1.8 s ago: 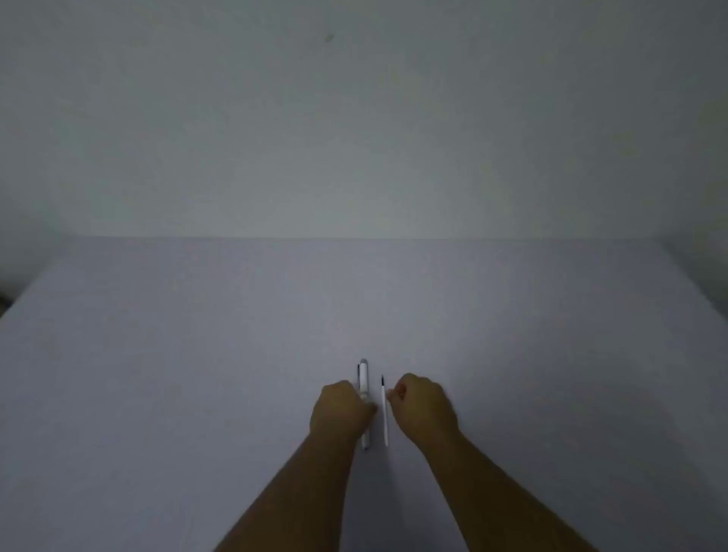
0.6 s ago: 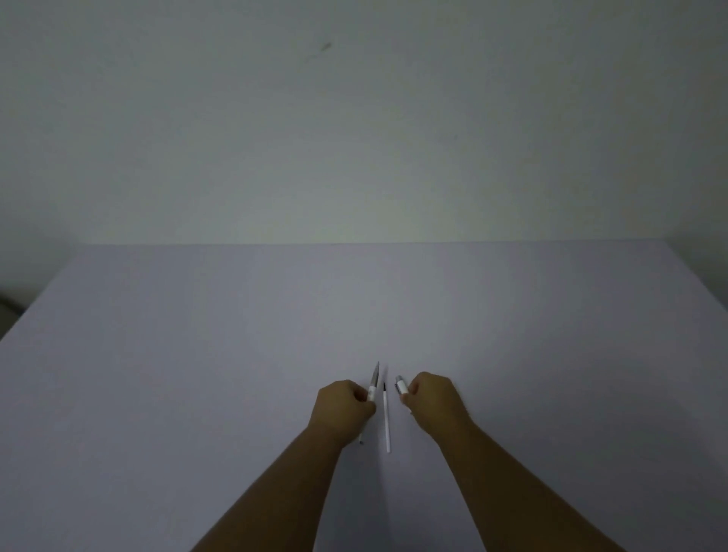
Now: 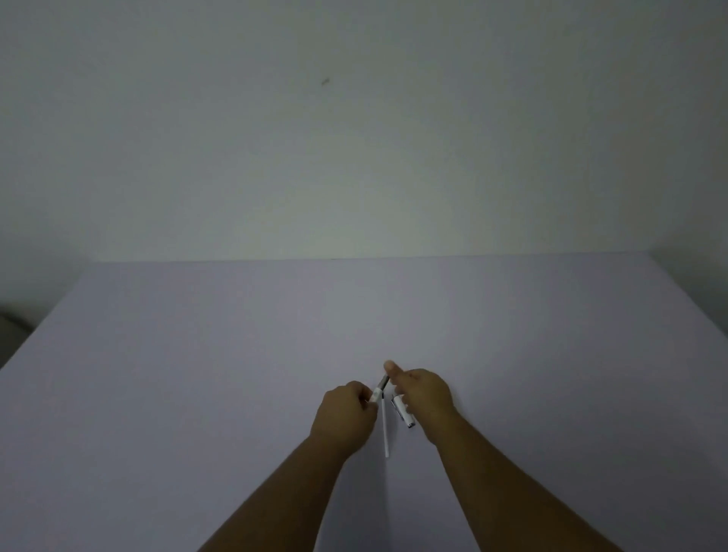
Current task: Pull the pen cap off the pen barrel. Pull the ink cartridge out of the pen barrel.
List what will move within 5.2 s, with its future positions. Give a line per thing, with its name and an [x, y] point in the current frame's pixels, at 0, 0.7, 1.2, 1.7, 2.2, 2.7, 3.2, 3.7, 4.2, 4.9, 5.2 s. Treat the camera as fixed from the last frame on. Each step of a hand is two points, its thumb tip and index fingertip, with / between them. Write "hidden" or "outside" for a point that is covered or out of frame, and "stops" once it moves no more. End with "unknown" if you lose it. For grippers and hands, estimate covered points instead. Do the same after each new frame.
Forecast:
white pen barrel: [369, 410] [361, 395] [364, 395] [364, 393] [365, 389] [364, 390] [364, 389] [367, 390] [367, 409] [370, 412] [379, 407]
silver pen grip section: [384, 380] [388, 370] [393, 368] [393, 365] [393, 362] [394, 359] [394, 359] [404, 334] [415, 402] stops
left hand: [372, 395]/[371, 394] [368, 381]/[369, 382] [371, 378]/[370, 378] [372, 375]/[372, 375] [371, 372]/[370, 374] [371, 373]/[370, 372] [371, 372]/[370, 372] [370, 378]/[381, 367] [366, 401]/[375, 394] [370, 406]/[379, 398] [379, 401]/[388, 394]
right hand: [386, 362]/[392, 393] [385, 363]/[381, 368] [387, 368]/[386, 368] [386, 356]/[389, 364] [388, 358]/[385, 359] [388, 358]/[387, 355] [382, 356]/[382, 360] [398, 333]/[402, 327] [420, 399]/[418, 399] [421, 391]/[418, 392] [398, 371]/[397, 373]

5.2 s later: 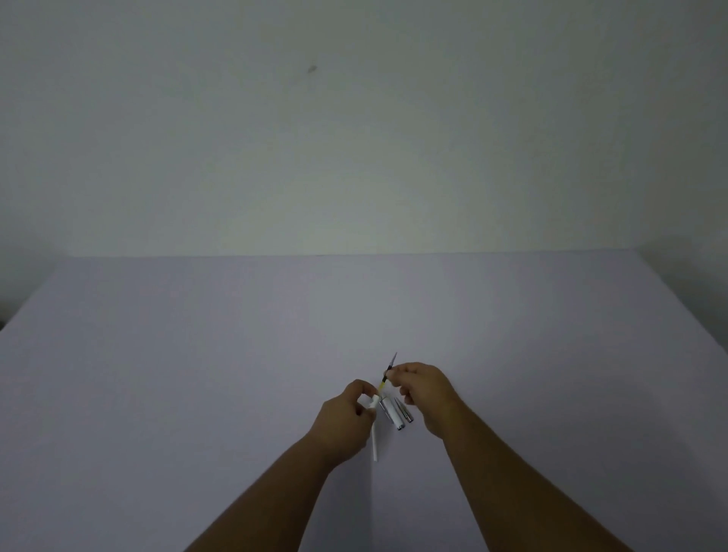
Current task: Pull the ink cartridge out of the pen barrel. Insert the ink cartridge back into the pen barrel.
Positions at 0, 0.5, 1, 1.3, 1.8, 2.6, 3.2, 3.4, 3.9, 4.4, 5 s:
white pen barrel: [369, 411] [358, 413] [347, 404] [343, 408] [351, 416] [357, 406] [348, 408] [350, 405] [355, 400] [353, 388] [359, 387]
white ink cartridge: [374, 430] [374, 430] [374, 430] [370, 422] [384, 374] [367, 389] [358, 393] [360, 391] hidden hidden hidden
silver pen grip section: [405, 411] [405, 411] [405, 411] [405, 411] [405, 411] [405, 411] [399, 368] [396, 344] [372, 369] [374, 361] [380, 359]
clear ink cartridge with black ink: [382, 385] [422, 418] [423, 427] stops
left hand: [369, 404]/[378, 398] [364, 404]/[365, 410] [352, 396]/[351, 397] [347, 401]/[346, 404] [359, 408]/[357, 404] [365, 397]/[369, 380] [356, 400]/[363, 385] [359, 397]/[366, 382] [364, 393]/[361, 384] [361, 381]/[359, 374] [369, 380]/[365, 374]
right hand: [389, 373]/[387, 375] [423, 406]/[433, 417] [398, 395]/[407, 409] [377, 419]/[378, 412] [387, 372]/[384, 380] [395, 362]/[394, 374] [402, 365]/[400, 375] [395, 342]/[395, 343] [372, 367]/[368, 360] [368, 349]/[368, 354] [368, 348]/[368, 355]

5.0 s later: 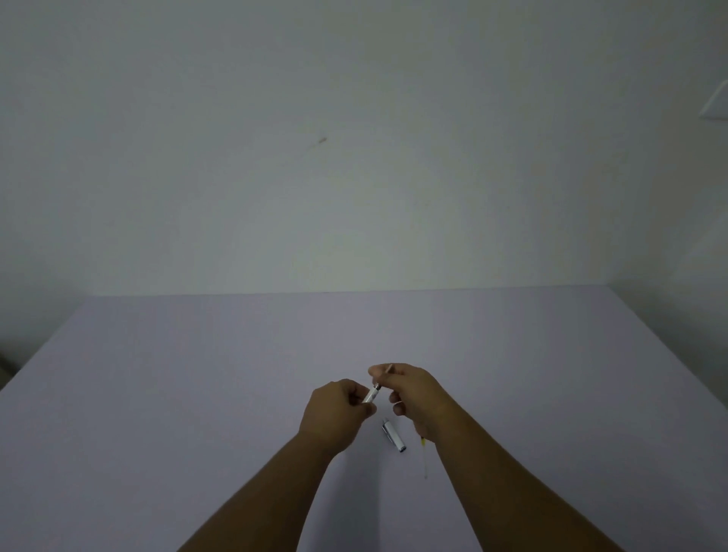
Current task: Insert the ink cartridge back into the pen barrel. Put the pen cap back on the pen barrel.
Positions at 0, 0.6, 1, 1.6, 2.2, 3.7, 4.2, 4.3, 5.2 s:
white pen barrel: [364, 406] [367, 403] [370, 401] [372, 403] [372, 404] [364, 424] [371, 428] [372, 428] [372, 452]
white pen cap with clip: [394, 436] [394, 436] [394, 436] [394, 436] [394, 436] [392, 356] [387, 378] [387, 379] [370, 406]
left hand: [373, 399]/[369, 394] [375, 398]/[372, 392] [379, 396]/[375, 390] [381, 395]/[377, 390] [382, 399]/[378, 393] [376, 411]/[373, 407] [382, 410]/[379, 408] [382, 410]/[379, 407] [376, 438]/[374, 438]
right hand: [372, 370]/[372, 376] [374, 363]/[373, 374] [378, 363]/[380, 376] [381, 364]/[381, 374] [380, 375]/[381, 378] [392, 348]/[389, 353] [382, 371]/[378, 378] [382, 372]/[378, 379] [421, 405]/[419, 409]

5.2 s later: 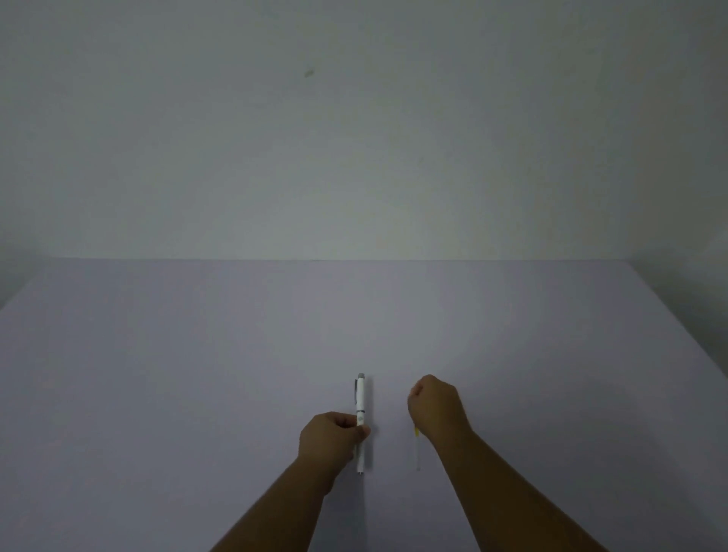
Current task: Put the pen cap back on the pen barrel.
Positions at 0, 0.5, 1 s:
clear ink cartridge with black ink: [416, 434] [405, 434] [397, 432]
right hand: [418, 391]/[415, 395] [408, 423]/[408, 428] [395, 417]/[399, 421]

